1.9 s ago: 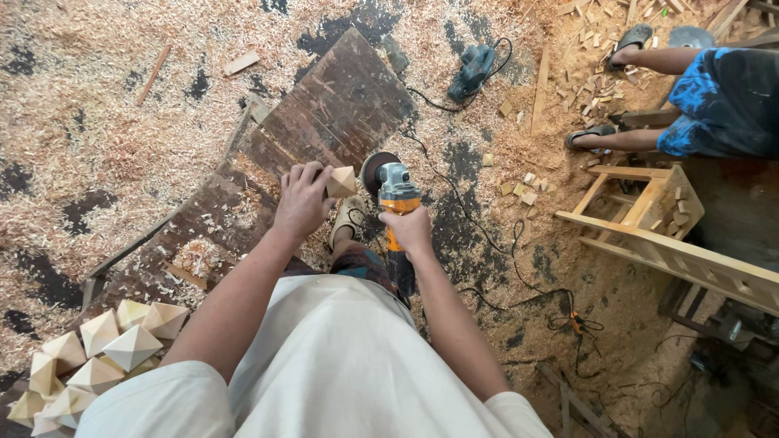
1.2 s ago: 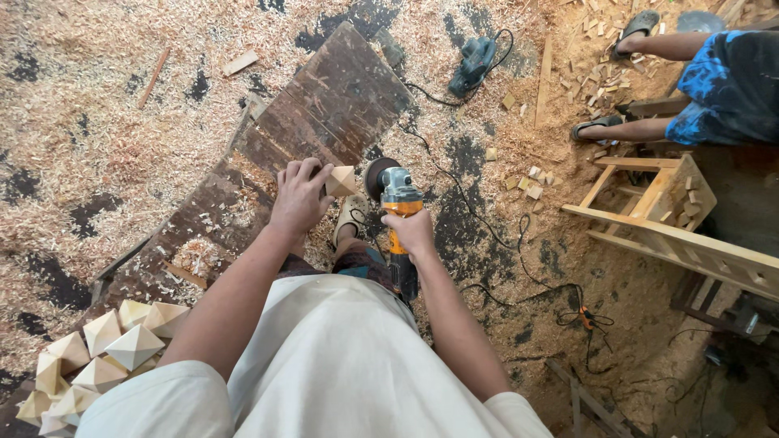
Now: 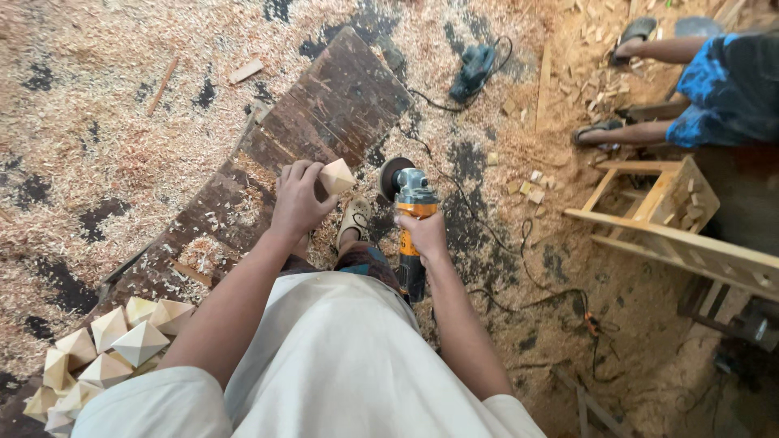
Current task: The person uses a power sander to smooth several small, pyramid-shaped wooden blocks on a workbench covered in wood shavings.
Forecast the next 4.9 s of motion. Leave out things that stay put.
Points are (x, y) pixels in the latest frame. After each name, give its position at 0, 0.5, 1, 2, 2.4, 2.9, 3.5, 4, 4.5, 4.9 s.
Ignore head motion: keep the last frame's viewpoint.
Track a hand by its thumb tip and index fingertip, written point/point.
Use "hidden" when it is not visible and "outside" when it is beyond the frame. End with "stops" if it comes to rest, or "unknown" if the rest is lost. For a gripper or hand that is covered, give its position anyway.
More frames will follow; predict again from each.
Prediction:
orange and black power sander: (415, 209) (408, 188) (326, 183) (312, 168) (342, 196) (346, 201) (295, 196) (277, 179) (262, 170) (279, 173)
pale wooden pyramid block: (337, 176) (246, 212) (1, 396) hidden hidden hidden hidden hidden hidden hidden
left hand: (334, 199)/(321, 167) (257, 230)/(225, 211) (54, 352)/(13, 374) (317, 239)/(335, 242) (325, 260)/(341, 257) (321, 259)/(308, 246) (292, 241)/(260, 226) (280, 227)/(241, 210) (267, 219)/(224, 192) (284, 226)/(245, 203)
right hand: (398, 220)/(402, 212) (396, 197)/(401, 182) (318, 197)/(319, 180) (293, 188)/(295, 169) (322, 207)/(328, 189) (392, 266)/(386, 262) (412, 332)/(412, 333) (418, 341)/(415, 342) (402, 368)/(397, 377) (411, 327)/(410, 329)

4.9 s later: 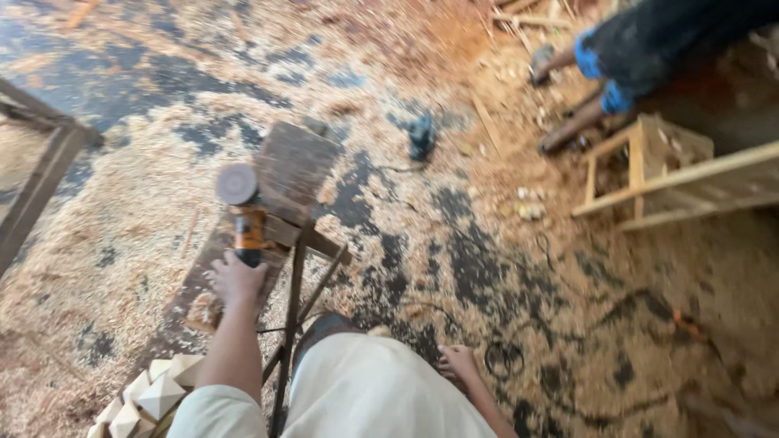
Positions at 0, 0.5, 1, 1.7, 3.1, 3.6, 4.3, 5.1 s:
orange and black power sander: (248, 223) (277, 212) (286, 207) stops
left hand: (266, 268)/(229, 257) (291, 262)/(265, 253) (294, 262)/(269, 246) (298, 263)/(270, 246) stops
right hand: (435, 341)/(438, 348) (288, 255)/(302, 246) (270, 238)/(306, 230) (272, 239)/(306, 230) stops

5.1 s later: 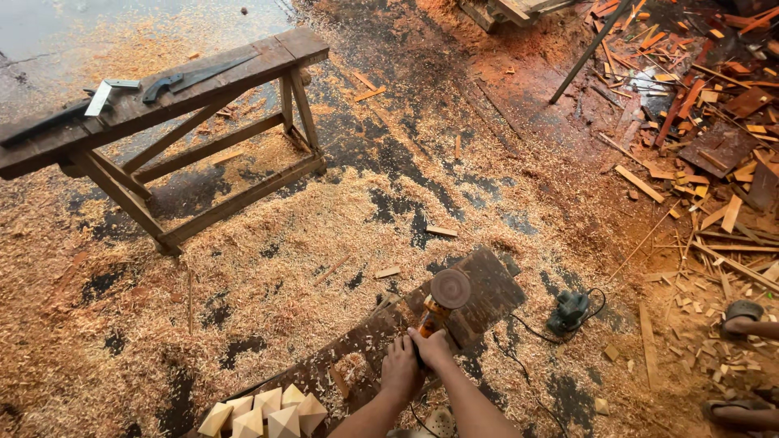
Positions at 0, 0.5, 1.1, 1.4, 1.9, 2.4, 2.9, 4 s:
orange and black power sander: (436, 311) (440, 310) (425, 323) (413, 318) (407, 309) hidden hidden hidden
left hand: (427, 369)/(406, 338) (433, 360)/(412, 327) (422, 369)/(398, 337) (405, 369)/(383, 332) (389, 359)/(360, 331) unknown
right hand: (410, 329)/(439, 334) (430, 329)/(441, 336) outside outside outside outside outside (602, 382)/(605, 382)

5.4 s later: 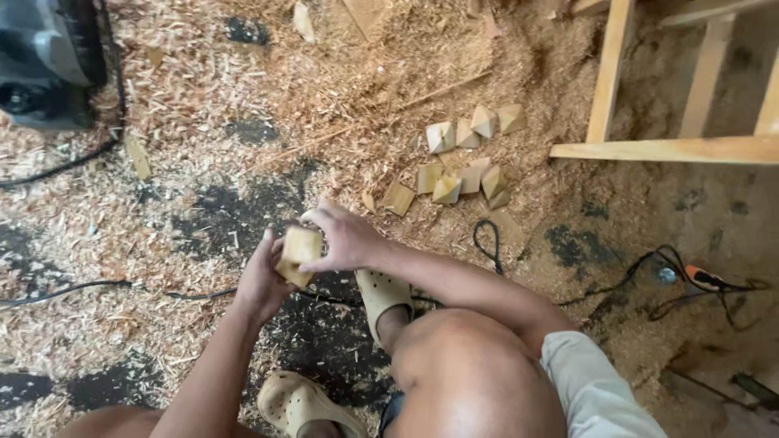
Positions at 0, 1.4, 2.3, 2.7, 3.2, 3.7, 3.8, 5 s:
large bunch of wooden pyramid blocks: (298, 254) (382, 229) (374, 230) (379, 223) (381, 224) (381, 222) (387, 223) (371, 218)
left hand: (277, 241)/(299, 237) (360, 210)/(377, 209) (364, 205)/(385, 203) (364, 203)/(378, 196) (354, 193)/(383, 195) (361, 196)/(385, 197) (366, 194)/(390, 195) (339, 193)/(374, 189)
right hand: (309, 261)/(314, 212) (409, 220)/(411, 211) (393, 235)/(392, 218) (479, 193)/(492, 163) (391, 231)/(401, 193) (488, 198)/(497, 194) (462, 208)/(469, 200) (376, 251)/(390, 226)

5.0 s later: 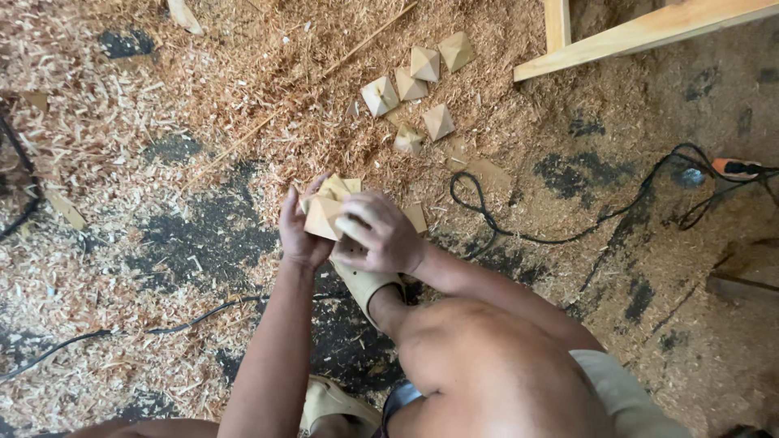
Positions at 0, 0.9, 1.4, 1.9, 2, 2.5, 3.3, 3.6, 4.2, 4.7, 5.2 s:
large bunch of wooden pyramid blocks: (329, 207) (337, 205) (329, 212) (322, 208) (320, 216) (310, 218) (311, 223) (310, 219) (308, 220) stops
small bunch of wooden pyramid blocks: (416, 74) (416, 74) (416, 74) (416, 74) (416, 74) (416, 74) (378, 90) (422, 58) (463, 32) (410, 71) (395, 88)
left hand: (287, 186)/(329, 171) (296, 189)/(340, 176) (282, 195)/(330, 179) (292, 195)/(320, 173) (285, 196)/(314, 172) (262, 206)/(299, 176) (265, 208)/(298, 176) (267, 206)/(298, 175) (268, 208)/(299, 176) (265, 212)/(296, 181) (263, 212)/(292, 179)
right hand: (340, 243)/(348, 215) (332, 242)/(335, 232) (420, 135)/(441, 116) (352, 223)/(361, 200) (330, 258)/(331, 229) (373, 166)/(383, 145) (382, 95)/(388, 85) (422, 57)/(443, 47) (462, 50)/(472, 40) (425, 85)/(426, 73) (411, 103)/(414, 93)

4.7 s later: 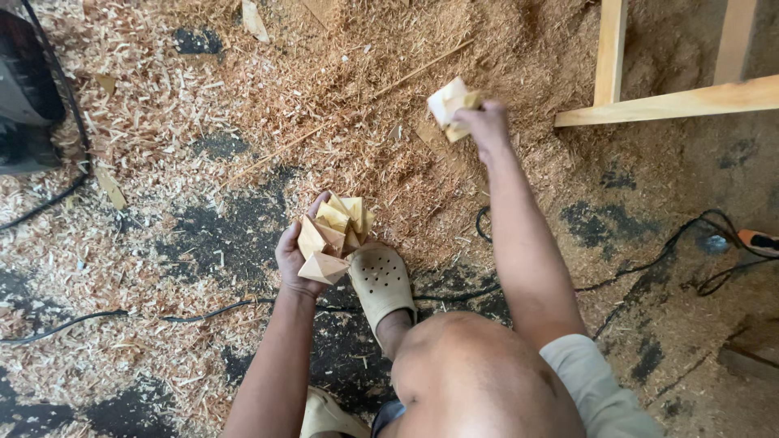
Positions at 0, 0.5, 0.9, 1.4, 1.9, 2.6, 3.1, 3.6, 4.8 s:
large bunch of wooden pyramid blocks: (331, 236) (331, 233) (333, 230) (314, 257) outside outside outside outside outside
small bunch of wooden pyramid blocks: (454, 108) (438, 123) (417, 126) (404, 197) outside outside outside outside outside
left hand: (297, 221)/(328, 194) (295, 221)/(325, 192) (294, 223)/(323, 192) (269, 252)/(297, 209) outside outside outside outside outside
right hand: (461, 116)/(464, 104) (446, 131)/(450, 122) (426, 140)/(432, 121) (432, 181)/(430, 157) (318, 392)/(328, 361) outside outside outside outside

